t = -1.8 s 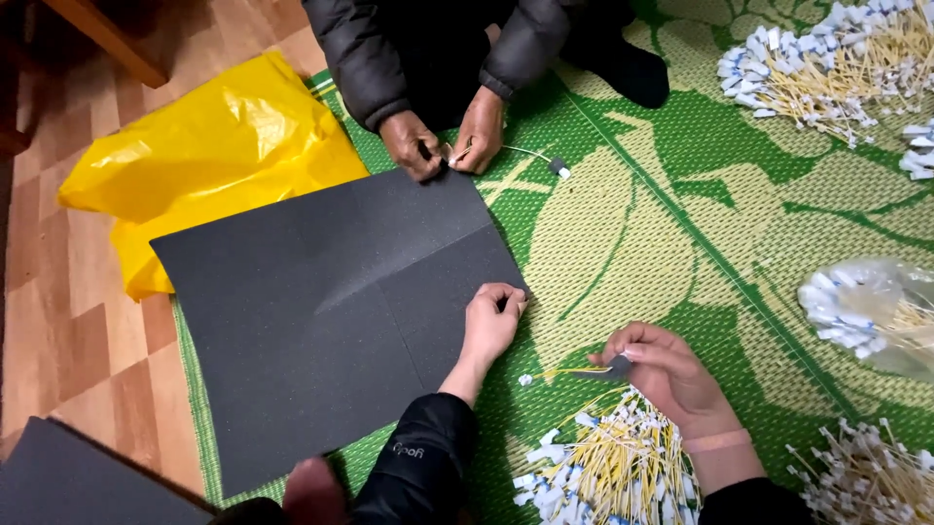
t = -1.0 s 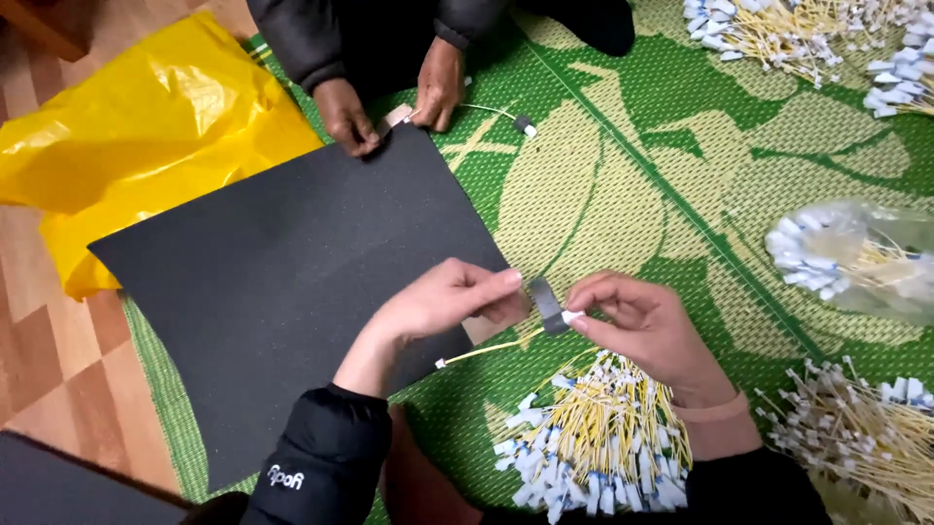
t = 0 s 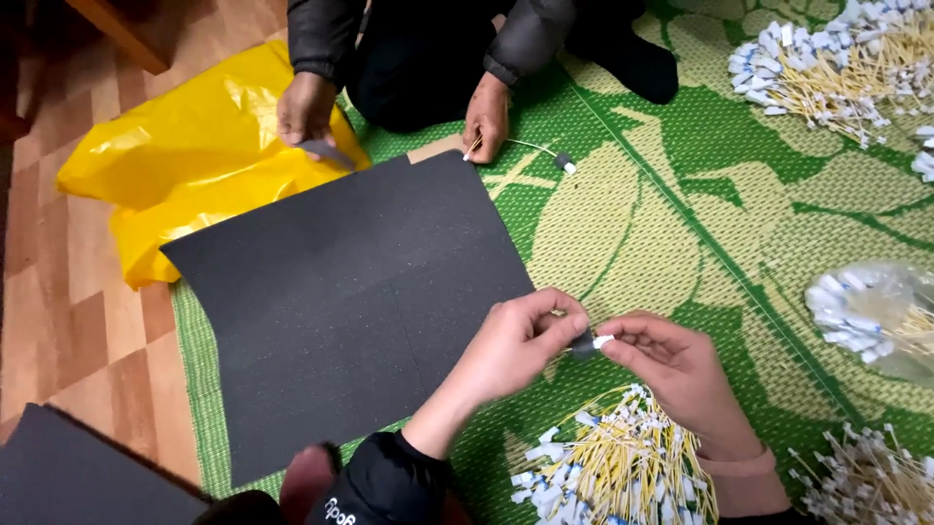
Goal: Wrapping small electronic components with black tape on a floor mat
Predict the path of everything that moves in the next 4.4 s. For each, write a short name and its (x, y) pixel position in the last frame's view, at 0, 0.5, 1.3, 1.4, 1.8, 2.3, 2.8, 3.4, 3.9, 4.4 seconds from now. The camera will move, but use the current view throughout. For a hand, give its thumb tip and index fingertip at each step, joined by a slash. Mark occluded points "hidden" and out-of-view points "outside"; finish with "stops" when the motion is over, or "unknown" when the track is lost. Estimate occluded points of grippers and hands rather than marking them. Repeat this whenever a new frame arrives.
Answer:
yellow wire with white connector and black tape: (578, 346) (571, 352) (590, 343) (581, 343) (571, 339) (576, 340) (582, 343) (582, 342) (592, 343) (601, 333)
left hand: (578, 324)/(580, 326) (572, 330)/(584, 334) (584, 341)/(595, 327) (592, 358)/(597, 327) (588, 364)/(589, 325) (588, 361)/(594, 327) (594, 355)/(599, 331) (598, 356)/(608, 330) (592, 333)/(593, 307) (610, 348)/(622, 317)
right hand: (611, 355)/(600, 331) (612, 355)/(607, 332) (616, 343)/(609, 331) (616, 341)/(609, 331) (611, 337)/(606, 319) (608, 354)/(601, 328) (611, 351)/(607, 328) (615, 350)/(613, 326) (626, 349)/(616, 330) (624, 350)/(625, 321)

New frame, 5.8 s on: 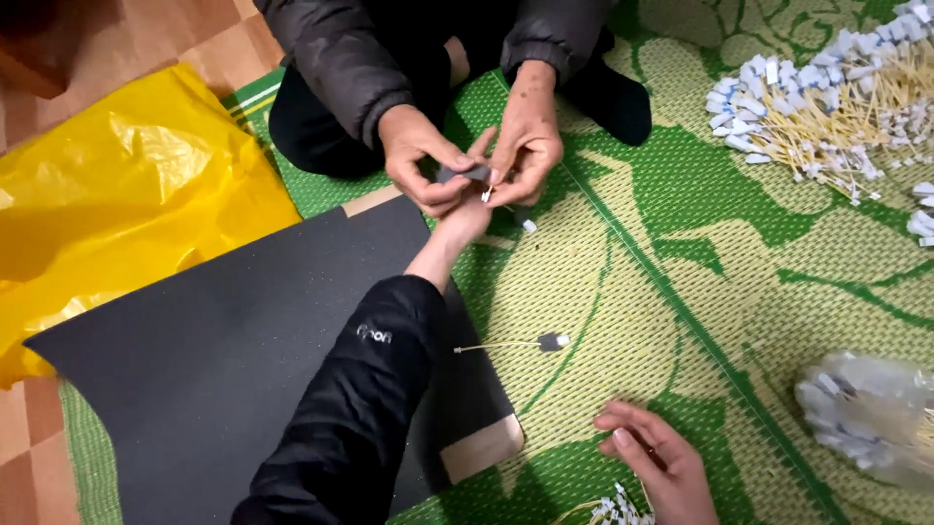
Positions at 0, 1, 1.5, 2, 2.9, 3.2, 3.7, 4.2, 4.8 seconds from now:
yellow wire with white connector: (489, 188) (558, 183) (523, 208) (514, 259) (511, 323) stops
yellow wire with white connector: hidden hidden hidden hidden hidden (557, 434) (606, 426) (527, 412) (532, 392)
yellow wire with white connector: hidden hidden hidden hidden hidden outside (557, 513) stops
left hand: (493, 160)/(511, 146) (506, 206)/(514, 202) (498, 254)/(518, 247) (481, 242)/(496, 247) outside (574, 523)/(562, 518) (506, 493)/(506, 451) (476, 425)/(474, 414) (477, 397)/(465, 396)
right hand: (621, 437)/(609, 410) (617, 441)/(604, 410) (619, 441)/(609, 414) (619, 499)/(617, 477) (656, 501)/(652, 502) (597, 512)/outside (594, 480)/(583, 473) (517, 468)/(511, 444) (513, 451)/(504, 426)

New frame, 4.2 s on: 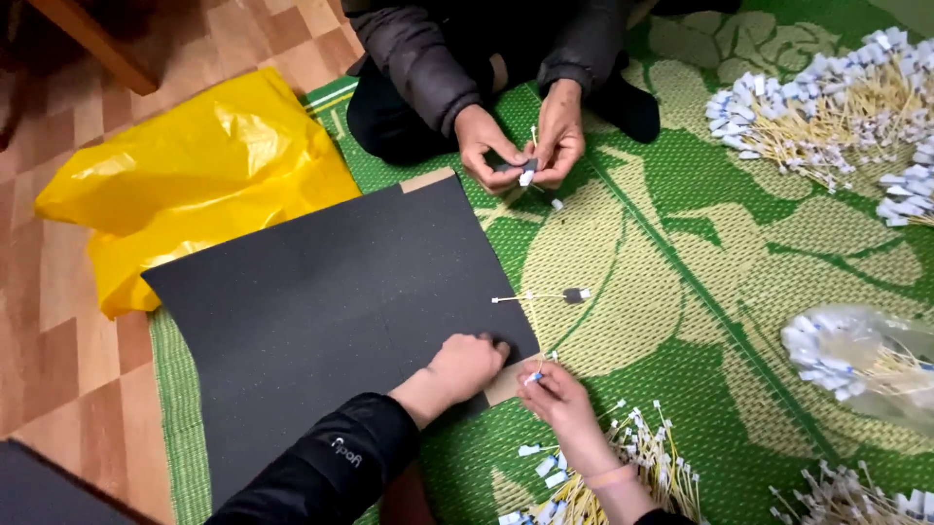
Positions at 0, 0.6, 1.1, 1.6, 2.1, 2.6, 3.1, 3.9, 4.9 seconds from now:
yellow wire with white connector: (536, 343) (541, 323) (543, 332) (596, 302) (631, 283) (637, 268) (627, 275) (625, 292) (628, 295)
black foam tape strip: hidden hidden hidden (509, 297) (541, 249) (614, 308) (625, 317) stops
left hand: (490, 360)/(489, 352) (491, 338)/(481, 338) (460, 249)/(484, 237) (513, 299)/(518, 305) (545, 280)/(548, 275) (599, 288)/(615, 296) (610, 319)/(613, 311) (638, 302)/(630, 309) (643, 303)/(633, 313)
right hand: (525, 386)/(520, 370) (523, 369)/(515, 353) (525, 360)/(516, 360) (586, 340)/(581, 322) (646, 324)/(642, 318) (656, 312)/(639, 310) (656, 321)/(638, 320) (663, 314)/(652, 313) (664, 315)/(653, 313)

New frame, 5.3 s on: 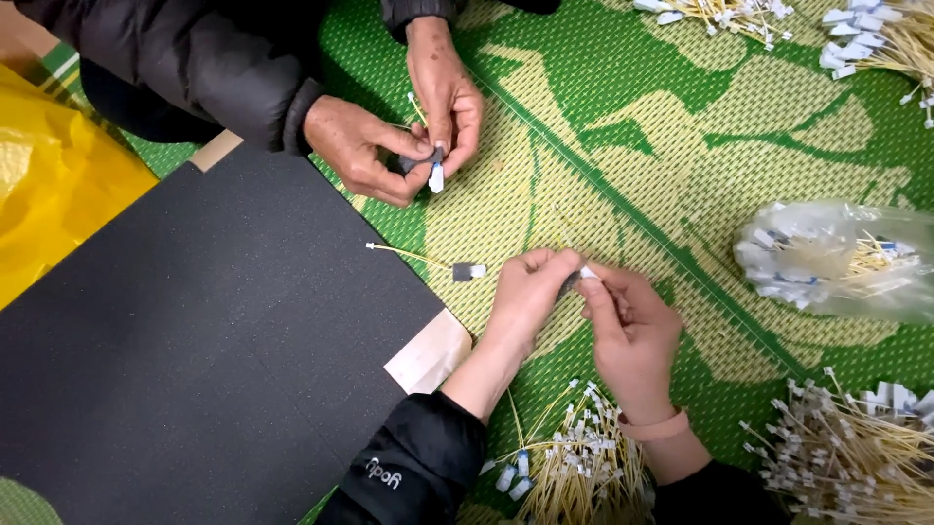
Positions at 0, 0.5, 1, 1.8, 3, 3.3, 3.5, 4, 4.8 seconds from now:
yellow wire with white connector: (574, 251) (553, 249) (552, 244) (548, 272) (558, 282) (537, 286) (535, 286) (535, 279) (533, 271)
black foam tape strip: (571, 281) (579, 266) (587, 243) (572, 234) (564, 248) (561, 248) (557, 249) (570, 238) (578, 228)
left hand: (581, 259)/(576, 278) (581, 284)/(575, 268) (566, 267)/(553, 264) (561, 247)/(560, 236) (571, 298)/(574, 258) (562, 298)/(567, 255) (558, 300)/(566, 260) (504, 293)/(498, 251) (494, 348)/(472, 310)
right hand: (591, 282)/(586, 262) (616, 269)/(602, 264) (593, 276)/(591, 259) (585, 281)/(577, 269) (590, 274)/(589, 253) (579, 290)/(580, 259) (577, 295)/(577, 265) (580, 294)/(584, 266) (588, 289)/(596, 258)

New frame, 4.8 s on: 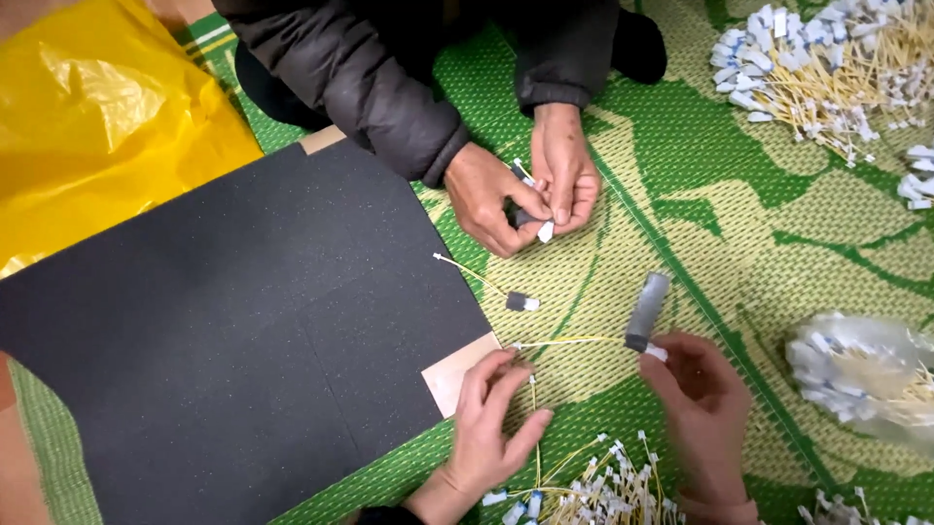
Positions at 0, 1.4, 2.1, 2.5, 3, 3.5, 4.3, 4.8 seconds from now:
yellow wire with white connector: (593, 340) (606, 349) (609, 349) (609, 349) (609, 348) (609, 346) (613, 342) (622, 333)
black foam tape strip: (647, 311) (646, 326) (641, 332) (639, 332) (639, 331) (638, 330) (642, 326) (661, 314)
left hand: (544, 408)/(529, 365) (516, 310)/(511, 280) (557, 268)/(558, 225) (559, 270)/(560, 224) (563, 272)/(553, 219) (564, 270)/(549, 213) (560, 279)/(548, 225) (549, 306)/(540, 255)
right hand: (645, 371)/(660, 344) (662, 377)/(668, 358) (659, 376)/(662, 357) (656, 377)/(660, 358) (657, 375)/(660, 356) (658, 373)/(660, 353) (663, 367)/(664, 347) (680, 356)/(682, 338)

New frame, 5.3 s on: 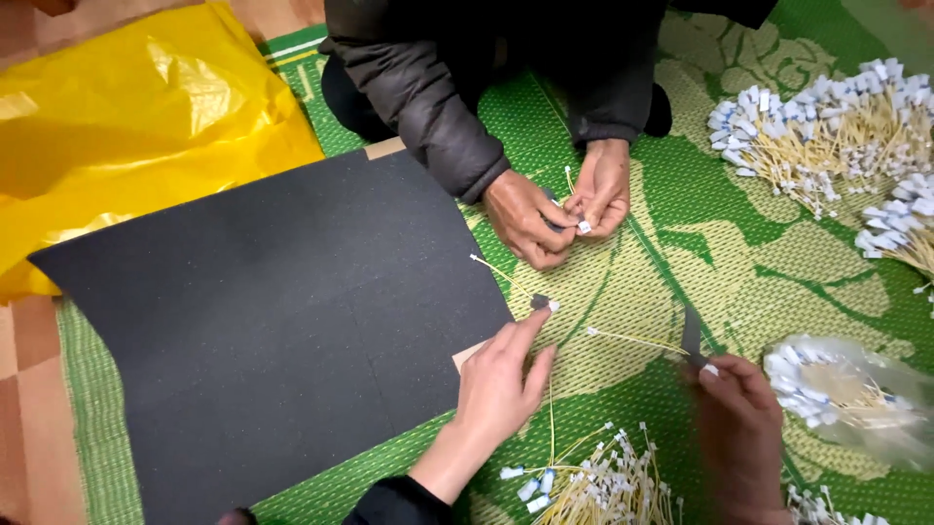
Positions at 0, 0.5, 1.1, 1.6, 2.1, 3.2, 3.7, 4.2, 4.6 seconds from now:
yellow wire with white connector: (578, 207) (578, 207) (578, 207) (578, 207) (578, 207) (563, 214) (567, 216) (570, 218) (565, 232)
yellow wire with white connector: (652, 344) (632, 397) (618, 403) (617, 404) stops
black foam tape strip: (692, 335) (667, 380) (651, 384) (651, 384) (651, 380) stops
left hand: (546, 352)/(543, 310) (516, 411)/(519, 388) (516, 413)/(516, 396) (521, 368)/(522, 359) (577, 251)/(589, 265) (575, 237)/(572, 241) (581, 241)/(572, 245) (589, 241)/(582, 253) (559, 234)/(589, 233)
right hand: (710, 378)/(715, 363) (693, 425)/(692, 413) (674, 427)/(674, 413) (676, 427)/(676, 409) (676, 427)/(675, 405) (673, 425)/(675, 401) (669, 420)/(670, 403) stops

